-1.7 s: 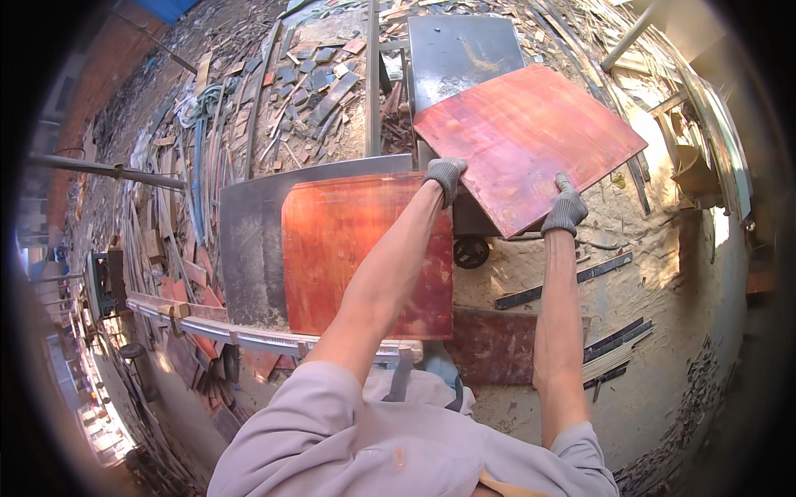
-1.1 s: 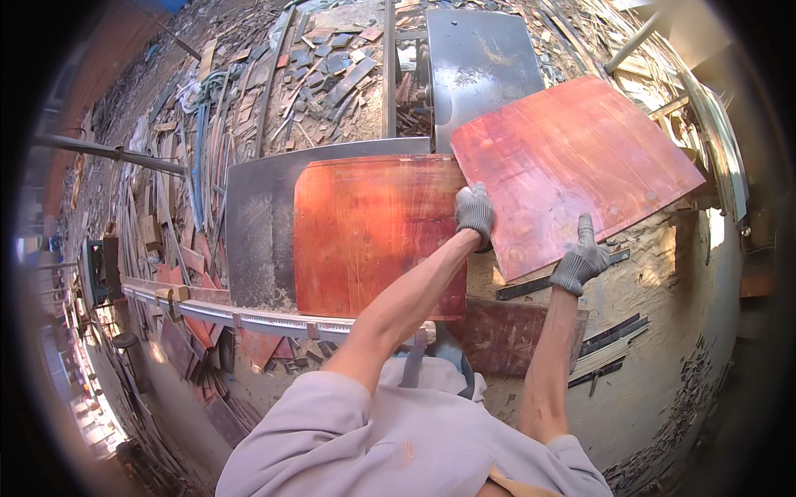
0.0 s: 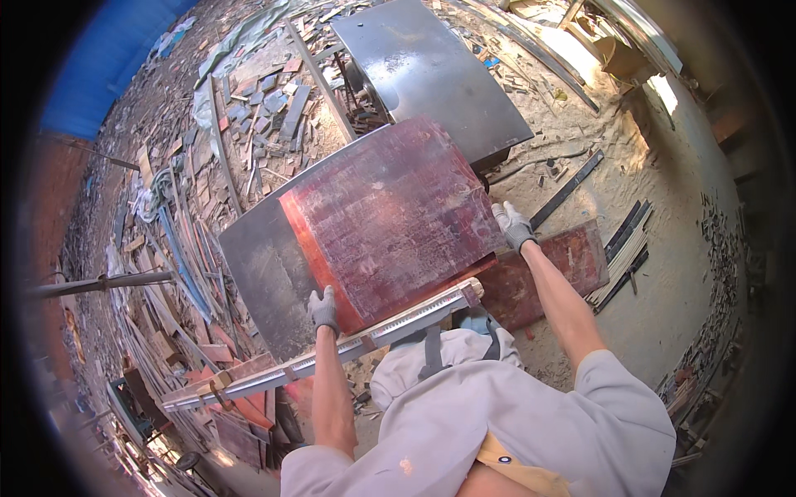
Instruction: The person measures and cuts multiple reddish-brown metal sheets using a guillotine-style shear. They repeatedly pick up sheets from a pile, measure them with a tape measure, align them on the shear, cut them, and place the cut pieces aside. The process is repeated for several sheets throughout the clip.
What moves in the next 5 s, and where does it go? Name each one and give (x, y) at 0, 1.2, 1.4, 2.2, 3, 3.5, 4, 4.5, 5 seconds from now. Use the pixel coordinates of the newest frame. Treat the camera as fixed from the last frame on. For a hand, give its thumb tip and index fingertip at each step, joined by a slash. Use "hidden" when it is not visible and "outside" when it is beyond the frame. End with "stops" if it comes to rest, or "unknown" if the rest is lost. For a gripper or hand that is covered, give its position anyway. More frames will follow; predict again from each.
reddish-brown sheet with worn maroon face: (392, 217) (412, 233) (416, 233) (407, 229) (408, 229) (407, 229) (374, 234) (407, 228) (410, 227)
orange-red sheet: (311, 258) (311, 258) (311, 258) (311, 258) (311, 258) (311, 258) (311, 258) (356, 253) (406, 247)
left hand: (333, 288)/(318, 288) (352, 301)/(340, 302) (354, 301)/(340, 301) (352, 298)/(340, 300) (353, 299)/(343, 300) (345, 290)/(338, 299) (298, 301)/(313, 308) (354, 292)/(339, 293) (323, 276)/(336, 280)
right hand: (492, 208)/(505, 204) (499, 240)/(506, 242) (500, 240)/(506, 247) (495, 234)/(502, 244) (498, 237)/(504, 244) (500, 237)/(514, 244) (458, 227)/(472, 237) (498, 236)/(507, 241) (512, 246)/(508, 248)

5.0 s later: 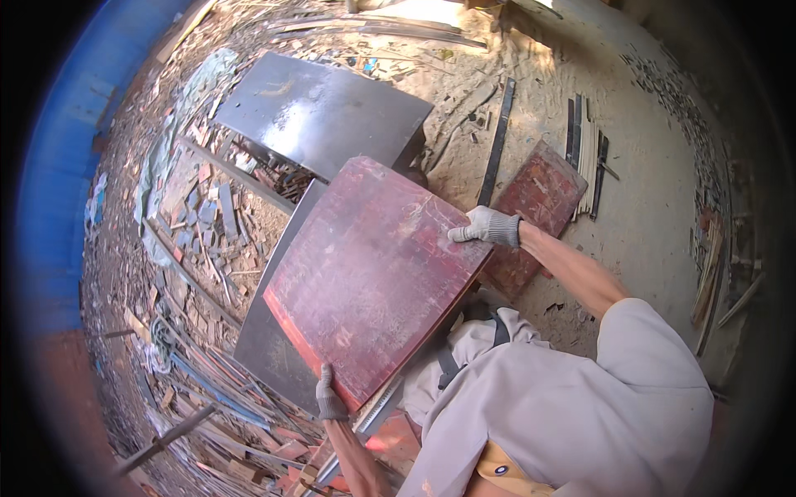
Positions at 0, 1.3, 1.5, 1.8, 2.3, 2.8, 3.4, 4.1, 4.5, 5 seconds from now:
reddish-brown sheet with worn maroon face: (371, 276) (671, 322) (687, 310) (709, 286) (744, 206) (680, 154) stops
orange-red sheet: (373, 298) (647, 330) (667, 319) (694, 292) (736, 204) hidden hidden hidden hidden hidden
left hand: (325, 364)/(339, 360) (674, 273)/(676, 273) (693, 263)/(691, 261) (713, 246)/(709, 243) (743, 172)/(739, 168) (713, 166)/(706, 160) (732, 230)/(729, 229) (713, 318)/(711, 319) (680, 402)/(676, 401) (635, 460)/(638, 457)
right hand: (455, 238)/(456, 240) (650, 392)/(647, 388) (670, 372)/(668, 367) (701, 342)/(699, 336) (741, 238)/(737, 239) (732, 221)/(729, 220) (712, 254)/(711, 248) (696, 312)/(694, 307) (676, 350)/(676, 344) (592, 496)/(592, 490)

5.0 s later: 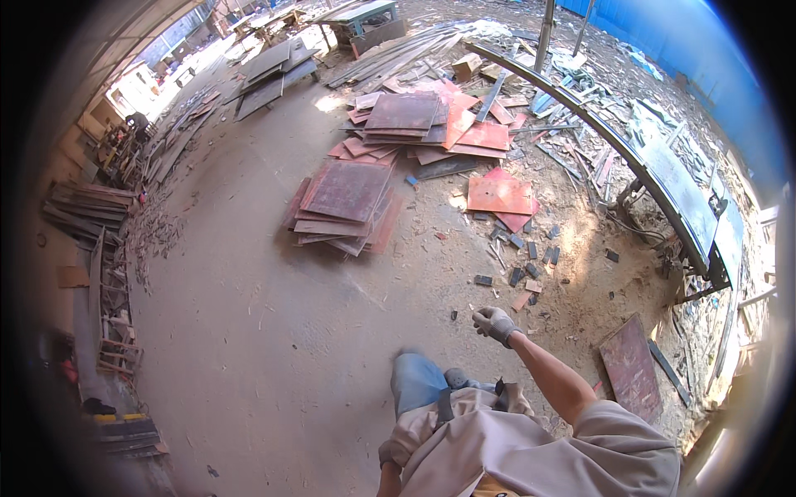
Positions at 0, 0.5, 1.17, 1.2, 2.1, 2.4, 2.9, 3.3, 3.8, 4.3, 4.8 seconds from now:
dull maroon sheet with red edge: (347, 189) (347, 189) (347, 189) (347, 189) (337, 175) (346, 172) (429, 128) (563, 107) (637, 142) (674, 150) (694, 157)
reddish-brown sheet with bright red stripe: hidden hidden hidden hidden (355, 169) (366, 162) (411, 106) (520, 64) hidden hidden hidden
left hand: (396, 435)/(399, 440) (322, 257)/(325, 259) (358, 231)/(355, 234) (356, 231)/(353, 234) (342, 227)/(340, 232) (308, 199)/(325, 206) (393, 148)/(396, 151) (464, 62)/(489, 74) (581, 100)/(584, 108) (629, 112)/(629, 114) (664, 128)/(660, 127)
right hand: (476, 318)/(477, 324) (452, 233)/(454, 241) (379, 190)/(384, 197) (378, 190)/(383, 198) (344, 172)/(347, 177) (350, 156)/(351, 160) (458, 152)/(457, 159) (603, 196)/(582, 198) (671, 219)/(658, 232) (702, 196)/(694, 205) (708, 194)/(705, 206)

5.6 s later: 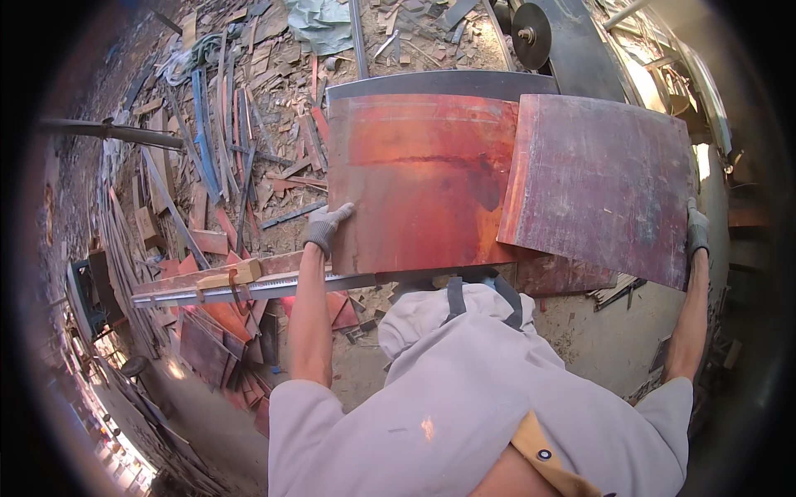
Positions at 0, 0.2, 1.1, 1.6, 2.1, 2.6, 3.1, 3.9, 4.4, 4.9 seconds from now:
dull maroon sheet with red edge: (599, 186) (616, 164) (620, 134) (453, 142) (415, 169) (370, 189) (335, 198) (331, 180) stops
reddish-brown sheet with bright red stripe: (420, 184) (399, 163) (610, 56) (574, 144) (572, 152) (536, 155) (500, 165) (524, 147) (535, 154) (532, 136)
left hand: (349, 202)/(346, 204) (285, 182)/(287, 175) (656, 123)/(644, 99) (468, 162)/(433, 149) (349, 169)/(323, 180) (274, 188)/(271, 208) (240, 203)/(242, 222) (441, 93)/(433, 77) (460, 113)/(443, 86) (477, 199)/(453, 166)
right hand: (689, 192)/(687, 213) (688, 165)/(687, 185) (628, 127)/(588, 130) (641, 147)/(636, 152) (650, 142)/(648, 150) (608, 148)/(613, 152) (565, 151)/(573, 160) (580, 154)/(579, 160) (583, 175)/(588, 180) (557, 227)/(560, 192)

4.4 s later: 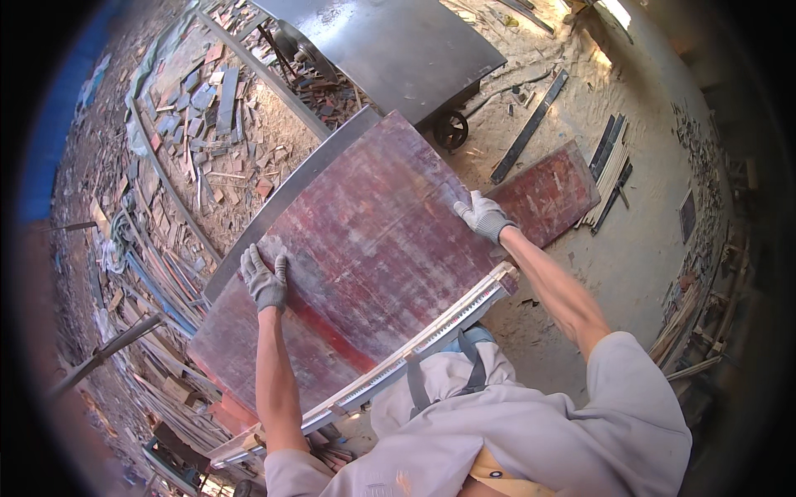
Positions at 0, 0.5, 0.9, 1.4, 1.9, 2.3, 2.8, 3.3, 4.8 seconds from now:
dull maroon sheet with red edge: (255, 354) (255, 354) (255, 354) (255, 354) (255, 354) (255, 354) (255, 354) (215, 304) (156, 215)
reddish-brown sheet with bright red stripe: (379, 236) (358, 228) (349, 259) (345, 281) (366, 267) (356, 258) (343, 253) (301, 197) (221, 97)
sliding metal saw table with ruler fence: (392, 367) (392, 367) (392, 367) (392, 367) (392, 367) (392, 367) (359, 358) (314, 317) (240, 194)
left hand: (282, 259)/(251, 247) (347, 332)/(306, 319) (361, 357)/(322, 347) (377, 385)/(359, 364) (386, 395)/(364, 372) (386, 375)/(368, 349) (387, 363)/(364, 334) (333, 316)/(316, 287) (232, 193)/(220, 169)
right hand: (457, 206)/(474, 196) (442, 311)/(425, 271) (446, 335)/(413, 306) (452, 343)/(420, 317) (478, 237)/(491, 225) (470, 240)/(482, 229) (431, 321)/(397, 297) (393, 273)/(351, 243) (276, 141)/(251, 128)

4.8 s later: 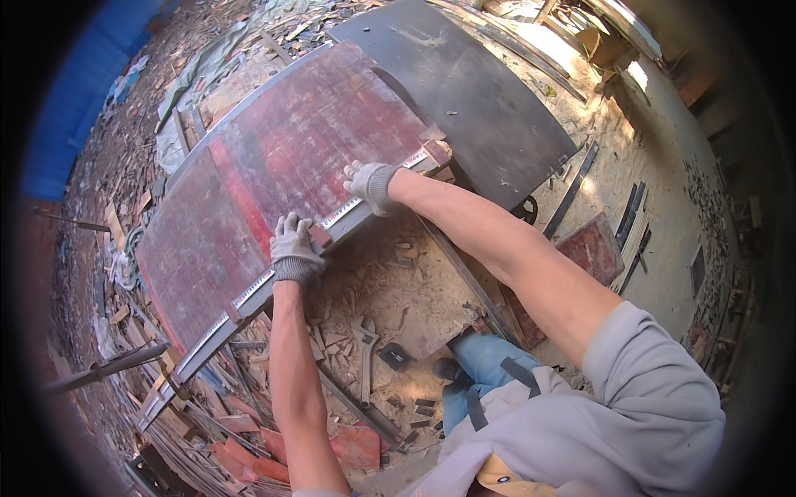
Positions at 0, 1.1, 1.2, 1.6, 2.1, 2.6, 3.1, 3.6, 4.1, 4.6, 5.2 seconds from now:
dull maroon sheet with red edge: (199, 248) (248, 354) (264, 379) (301, 416) stops
reddish-brown sheet with bright red stripe: (321, 137) (401, 248) (426, 280) (463, 307) (450, 293) (446, 296) (450, 310) (453, 355) (453, 355) (465, 345) (538, 350)
sliding metal saw table with ruler fence: (305, 246) (362, 370) (380, 393) (356, 252) stops
thin reddish offcut strip: hidden (385, 82) (385, 82) (385, 82) (399, 91) (398, 76) (491, 126) (350, 359) (181, 423) hidden hidden
left hand: (320, 253)/(307, 221) (430, 379)/(405, 350) (461, 392)/(429, 367) (485, 292)/(448, 288) (487, 281)/(455, 275) (490, 282)/(457, 278) (485, 293)/(449, 293) (433, 432)/(412, 419) (214, 474)/(196, 472) (413, 456)/(395, 459) (449, 461)/(441, 454)
right hand: (385, 206)/(351, 182) (482, 342)/(448, 308) (501, 365)/(469, 335) (546, 293)/(545, 283) (456, 125)/(461, 111) (446, 86)/(447, 71) (574, 204)/(556, 196) (525, 426)/(512, 418) (568, 342)/(573, 323) (566, 317)/(569, 322) (633, 291)/(618, 298)

